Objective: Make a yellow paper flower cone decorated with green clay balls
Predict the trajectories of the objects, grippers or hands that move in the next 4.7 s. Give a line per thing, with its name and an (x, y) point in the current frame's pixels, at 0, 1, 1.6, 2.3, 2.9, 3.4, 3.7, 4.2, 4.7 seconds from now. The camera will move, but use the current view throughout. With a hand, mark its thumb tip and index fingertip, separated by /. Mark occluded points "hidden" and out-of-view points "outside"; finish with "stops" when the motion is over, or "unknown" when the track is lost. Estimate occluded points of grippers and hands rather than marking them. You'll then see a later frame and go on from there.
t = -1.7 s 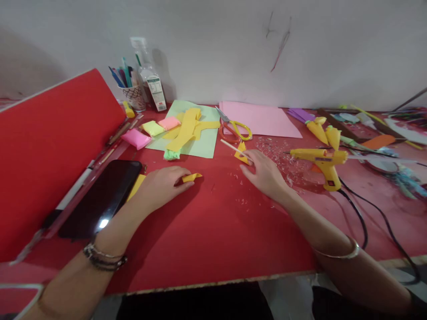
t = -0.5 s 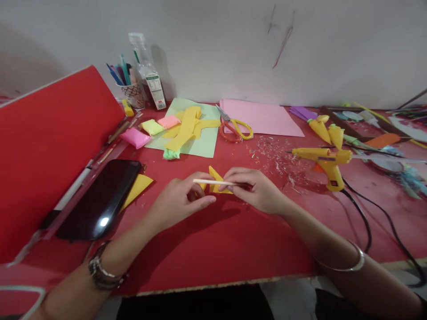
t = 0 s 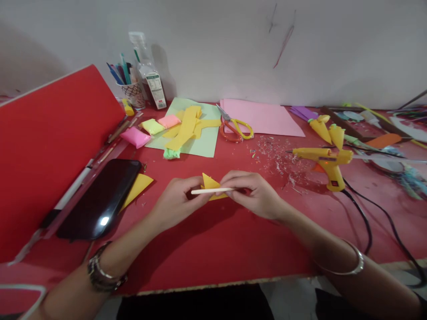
folded yellow paper triangle: (212, 187) (205, 176) (201, 174) (202, 176) (204, 182) (202, 187) (200, 188) (201, 191) (207, 204)
thin wooden stick: (228, 189) (224, 185) (225, 183) (230, 179) (239, 183) (236, 189) (240, 187) (238, 189) (238, 190)
left hand: (211, 191)/(201, 202) (200, 180)/(199, 163) (201, 175)/(201, 184) (202, 178)/(201, 194) (209, 186)/(204, 201) (213, 191)/(195, 208) (213, 194)/(204, 212) (213, 198)/(203, 215) (215, 212)/(199, 223)
right hand: (228, 192)/(216, 197) (227, 186)/(216, 183) (228, 185)/(215, 179) (227, 182)/(220, 174) (224, 186)/(216, 178) (222, 190)/(219, 191) (221, 193)/(213, 185) (216, 198)/(220, 200) (216, 202)/(219, 210)

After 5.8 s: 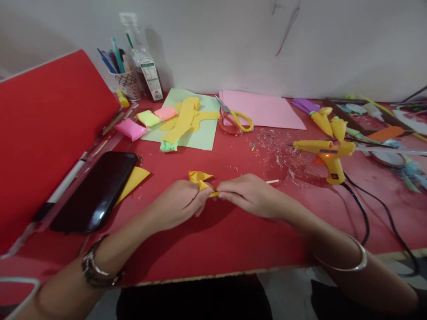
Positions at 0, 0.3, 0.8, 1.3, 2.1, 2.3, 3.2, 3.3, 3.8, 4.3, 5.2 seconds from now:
folded yellow paper triangle: (206, 189) (213, 202) (207, 183) (210, 190) (208, 185) (208, 190) (211, 192) (210, 196) (221, 209) (219, 206) (208, 173)
thin wooden stick: (243, 188) (245, 186) (248, 182) (248, 184) (247, 187) (245, 193) (245, 189) (246, 194) hidden hidden (247, 169)
left hand: (211, 187)/(199, 217) (220, 205)/(213, 204) (212, 182)/(201, 216) (213, 185)/(201, 211) (212, 184)/(200, 207) (217, 192)/(207, 198) (215, 192)/(202, 203) (216, 198)/(201, 198) (218, 209)/(205, 213) (217, 206)/(201, 208) (206, 176)/(205, 171)
right hand: (218, 195)/(226, 204) (223, 201)/(235, 213) (216, 190)/(220, 190) (216, 193)/(223, 204) (215, 190)/(220, 193) (216, 193)/(224, 202) (215, 195)/(221, 199) (216, 199)/(224, 207) (224, 212)/(240, 225) (221, 213)/(230, 221) (220, 178)/(221, 163)

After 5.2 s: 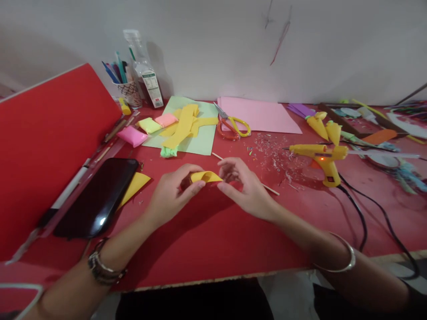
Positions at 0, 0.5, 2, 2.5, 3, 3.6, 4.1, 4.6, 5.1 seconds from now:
folded yellow paper triangle: (207, 178) (211, 186) (209, 184) (210, 182) (214, 175) (220, 171) stops
curled yellow paper piece: (198, 181) (198, 181) (198, 181) (198, 181) (198, 181) (198, 181) (200, 184) (208, 189) (210, 187)
left hand: (205, 180)/(203, 176) (213, 192)/(211, 186) (211, 193)/(215, 188) (209, 192)/(215, 181) (192, 175)/(201, 165) (201, 180)/(196, 173) (195, 173)/(197, 180) (205, 183)/(203, 188) (207, 183)/(205, 184)
right hand: (218, 183)/(218, 168) (222, 181)/(220, 179) (217, 194)/(215, 194) (222, 186)/(220, 188) (227, 178)/(225, 183) (230, 174)/(227, 176) (244, 169)/(240, 168) (212, 193)/(217, 198) (215, 193)/(214, 196)

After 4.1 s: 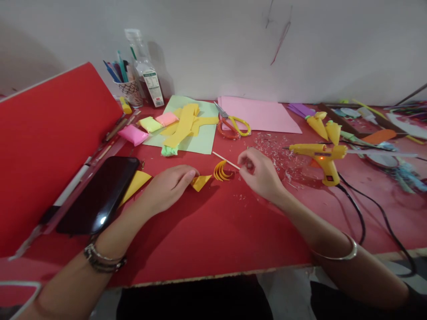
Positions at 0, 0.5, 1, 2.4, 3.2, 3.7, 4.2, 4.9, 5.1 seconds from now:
folded yellow paper triangle: (222, 172) (222, 172) (222, 172) (222, 172) (224, 171) (225, 173) (220, 179) (217, 182) (214, 188)
curled yellow paper piece: (201, 182) (208, 187) (211, 185) (212, 195) (226, 196) (237, 176) (229, 177) (226, 180) (222, 188)
left hand: (195, 171)/(198, 179) (205, 182)/(204, 187) (207, 181)/(206, 183) (194, 171)/(195, 169) (226, 168)/(223, 166) (223, 168)/(227, 169) (217, 169)/(222, 169) (216, 175)/(218, 177) (211, 183)/(214, 185)
right hand: (244, 168)/(240, 167) (212, 192)/(217, 197) (215, 191)/(214, 195) (222, 192)/(218, 197) (232, 189)/(229, 194) (241, 172)/(238, 173) (234, 173)/(230, 176) (234, 176)/(229, 179) (227, 181)/(223, 186)

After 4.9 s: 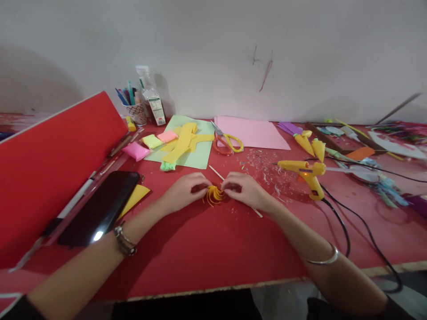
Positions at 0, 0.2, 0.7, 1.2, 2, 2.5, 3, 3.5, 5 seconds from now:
folded yellow paper triangle: (209, 196) (206, 202) (203, 205) (200, 203) (194, 196) (193, 201) (198, 207) stops
curled yellow paper piece: (218, 194) (213, 202) (211, 203) (210, 199) (212, 192) stops
left hand: (209, 189)/(211, 191) (204, 197)/(208, 198) (202, 200)/(208, 200) (200, 194)/(204, 198) (191, 186)/(194, 190) (192, 189)/(199, 194) (196, 202)/(202, 200) (196, 210)/(202, 206) (197, 209)/(200, 203)
right hand: (226, 189)/(222, 193) (220, 195)/(216, 199) (217, 197)/(213, 201) (218, 195)/(214, 199) (273, 196)/(271, 202) (318, 198)/(324, 202) (221, 217)/(223, 214) (204, 211)/(204, 210) (211, 208)/(208, 211)

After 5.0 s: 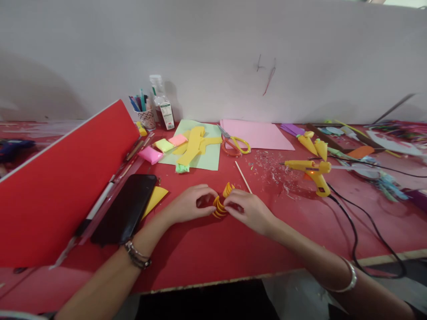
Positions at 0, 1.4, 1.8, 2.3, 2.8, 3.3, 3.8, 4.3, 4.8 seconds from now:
folded yellow paper triangle: (219, 207) (214, 192) (212, 188) (211, 190) (212, 190) (212, 189) stops
yellow hot glue gun: (312, 171) (314, 165) (294, 157) (263, 175) (261, 177) (258, 176) (259, 175) (258, 174) (256, 173)
left hand: (216, 208)/(217, 202) (208, 190)/(207, 192) (203, 187)/(203, 193) (203, 187)/(201, 194) stops
right hand: (227, 207)/(224, 210) (311, 173)/(318, 177) (275, 172)/(288, 174) (247, 186)/(269, 201) (252, 187)/(259, 197) (251, 186)/(257, 193) (254, 187)/(258, 193) (255, 186)/(257, 188) (255, 186)/(258, 188)

